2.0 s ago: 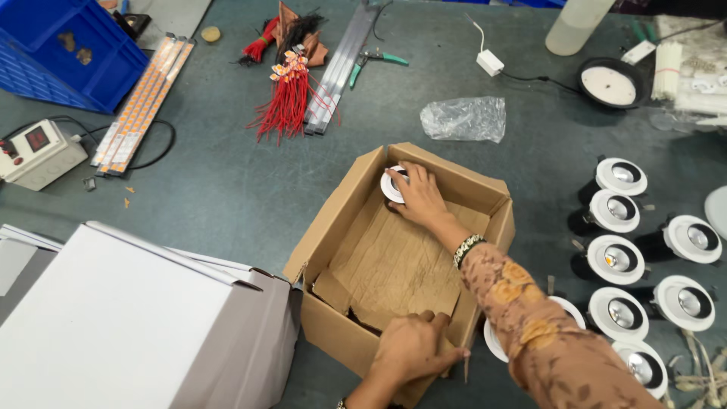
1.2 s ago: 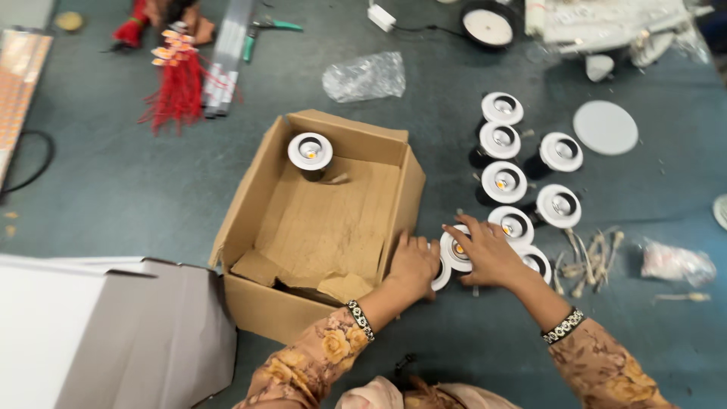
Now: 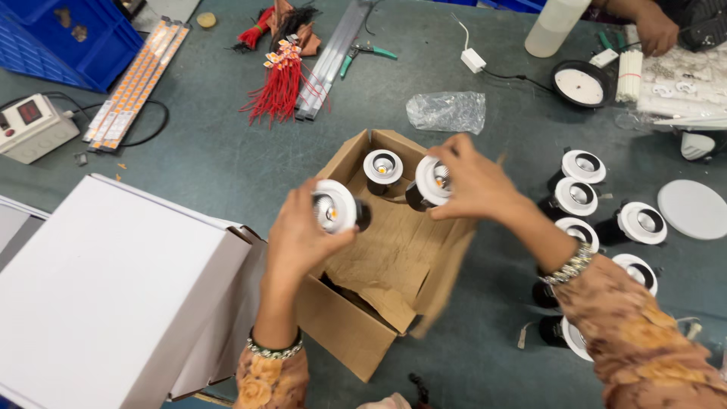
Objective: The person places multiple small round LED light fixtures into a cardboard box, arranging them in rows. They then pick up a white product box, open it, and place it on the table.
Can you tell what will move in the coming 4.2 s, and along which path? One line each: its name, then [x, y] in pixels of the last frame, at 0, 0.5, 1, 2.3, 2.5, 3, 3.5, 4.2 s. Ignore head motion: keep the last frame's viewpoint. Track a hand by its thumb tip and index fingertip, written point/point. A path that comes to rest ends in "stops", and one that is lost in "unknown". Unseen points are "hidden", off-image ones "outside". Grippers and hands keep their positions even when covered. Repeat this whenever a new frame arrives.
round white LED light fixture: [335, 208] [401, 203] [423, 185] [413, 180] stops
round white LED light fixture: [434, 182] [450, 203] [442, 211] [436, 209] [429, 206] [402, 226] [356, 195] [359, 199]
round white LED light fixture: [579, 337] [579, 337] [579, 337] [579, 337] [579, 337] [579, 337] [585, 327] [562, 308]
left hand: [351, 232]/[321, 184] [410, 224]/[394, 181] [426, 197]/[423, 167] [407, 230]/[398, 194] [409, 242]/[398, 204] [391, 223]/[383, 217] [351, 191]/[336, 194] [377, 229]/[366, 214]
right hand: [435, 217]/[431, 154] [451, 231]/[442, 181] [452, 244]/[430, 195] [421, 233]/[442, 185] [421, 236]/[441, 185] [401, 248]/[414, 208] [542, 298]/[571, 281] [538, 309]/[569, 289]

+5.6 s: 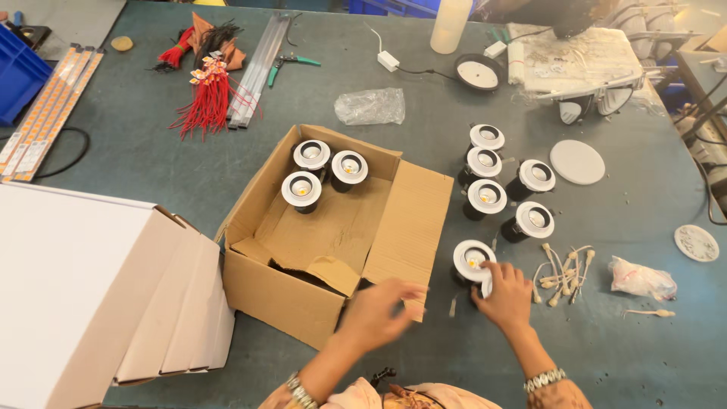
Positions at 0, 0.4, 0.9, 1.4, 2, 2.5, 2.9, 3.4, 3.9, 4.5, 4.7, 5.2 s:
round white LED light fixture: [474, 260] [460, 312] [380, 293] [259, 270] [347, 208] [354, 201] stops
round white LED light fixture: [487, 283] [472, 339] [505, 350] [496, 346] [498, 336] [493, 343] [489, 339] [481, 267] [313, 239] [301, 233] [292, 230] [297, 218]
left hand: [417, 311]/[417, 289] [448, 343]/[478, 303] [374, 326]/[377, 261] [269, 293]/[253, 247] [350, 229]/[351, 196] [337, 228]/[330, 211] [265, 285]/[255, 259] [328, 289]/[320, 272] [280, 351]/[273, 324] [102, 347]/[90, 315] [94, 344]/[74, 319] [104, 315]/[98, 294]
right hand: [475, 289]/[485, 266] [461, 342]/[475, 309] [489, 348]/[508, 319] [482, 344]/[492, 320] [483, 335]/[494, 313] [476, 340]/[487, 318] [473, 342]/[487, 305] [464, 294]/[468, 237] [314, 262]/[297, 221] [303, 252]/[285, 217] [303, 245]/[281, 220] [317, 226]/[276, 217]

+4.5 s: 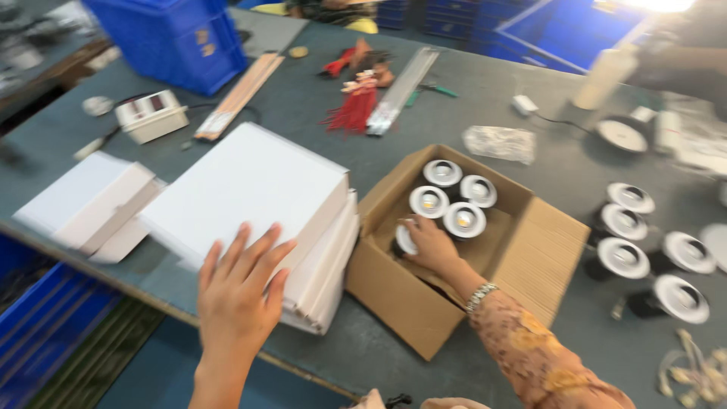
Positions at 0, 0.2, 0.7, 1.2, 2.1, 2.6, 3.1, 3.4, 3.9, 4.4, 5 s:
brown cardboard box: [445, 248] [445, 248] [445, 248] [445, 248] [439, 242] [451, 242] [455, 241] [448, 242] [457, 243] [464, 230] [464, 234]
round white LED light fixture: [622, 258] [622, 258] [622, 258] [622, 258] [632, 259] [660, 252] [468, 255] [450, 253] [464, 244] stops
round white LED light fixture: [679, 299] [679, 299] [679, 299] [679, 299] [679, 299] [679, 299] [679, 299] [679, 299] [679, 299] [699, 304] [702, 270]
left hand: [282, 272]/[285, 244] [268, 270]/[264, 245] [287, 249]/[291, 231] [282, 249]/[274, 234] [476, 311]/[456, 300] [480, 308]/[462, 299] [471, 306]/[457, 299] [462, 307]/[451, 301] [472, 307]/[464, 296] [474, 329]/[468, 299] [459, 328]/[438, 296]
right hand: [407, 257]/[401, 220] [406, 251]/[394, 222] [424, 237]/[392, 218] [451, 254]/[454, 226] [601, 273]/[644, 242] [633, 263]/[670, 238] [463, 278]/[453, 241] [444, 282]/[440, 238] [585, 249]/[610, 232] [658, 297]/[721, 288] [679, 280]/[695, 265]

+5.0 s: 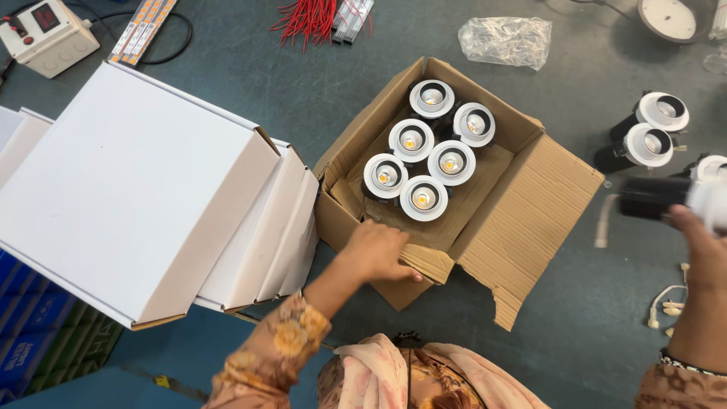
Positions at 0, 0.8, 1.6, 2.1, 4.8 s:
round white LED light fixture: [704, 204] [412, 202] [402, 218] [394, 213] [397, 230]
round white LED light fixture: [711, 172] [711, 172] [711, 172] [711, 172] [628, 161]
left hand: [421, 283]/[402, 247] [412, 277]/[398, 251] [392, 251]/[388, 237] [411, 238]/[389, 197] [352, 244]/[354, 241]
right hand: [674, 215]/[697, 195] [409, 228]/[398, 184] [416, 243]/[386, 216] [431, 226]/[399, 191] [595, 198]/[638, 122]

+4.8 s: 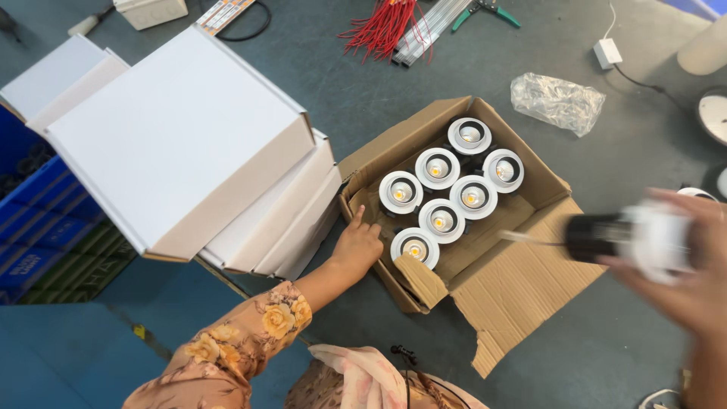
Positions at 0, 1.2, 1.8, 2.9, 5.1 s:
round white LED light fixture: [401, 192] [400, 186] [415, 167] [417, 162] [391, 181]
round white LED light fixture: [652, 241] [462, 200] [500, 233] [405, 202] [385, 223]
left hand: [368, 249]/[371, 247] [390, 197]/[399, 168] [418, 191]/[423, 152] [407, 172]/[423, 148] [421, 173]/[436, 138]
right hand: [614, 269]/[674, 207] [432, 214]/[467, 172] [466, 243]/[504, 203] [389, 219]/[402, 175] [642, 251]/[697, 237]

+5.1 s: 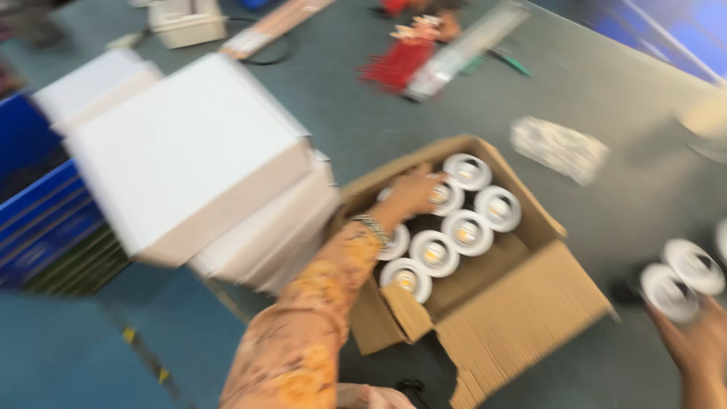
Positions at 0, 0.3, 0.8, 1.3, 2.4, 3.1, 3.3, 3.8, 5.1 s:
round white LED light fixture: [467, 233] [467, 233] [483, 243] [479, 242] [483, 230] [482, 239] [482, 235] [487, 232] [481, 232]
round white LED light fixture: [668, 293] [689, 301] [701, 309] outside [517, 256] [539, 251] stops
round white LED light fixture: [694, 266] [694, 266] [694, 266] [694, 266] [694, 266] [694, 266] [694, 266] [707, 270] [638, 308]
left hand: [432, 209]/[448, 177] [455, 226]/[466, 182] [485, 250]/[512, 234] [480, 242]/[507, 232] [478, 242]/[505, 226] [475, 254]/[500, 231] [472, 253]/[497, 230] [477, 252]/[500, 228] [476, 248]/[494, 227]
right hand: [650, 312]/[707, 304] [644, 309]/[701, 291] [648, 309]/[693, 292] [683, 340]/outside [504, 278]/[508, 244] [517, 268]/[545, 229] [648, 266]/[686, 262] [651, 277]/[724, 255] [591, 315]/[657, 298]

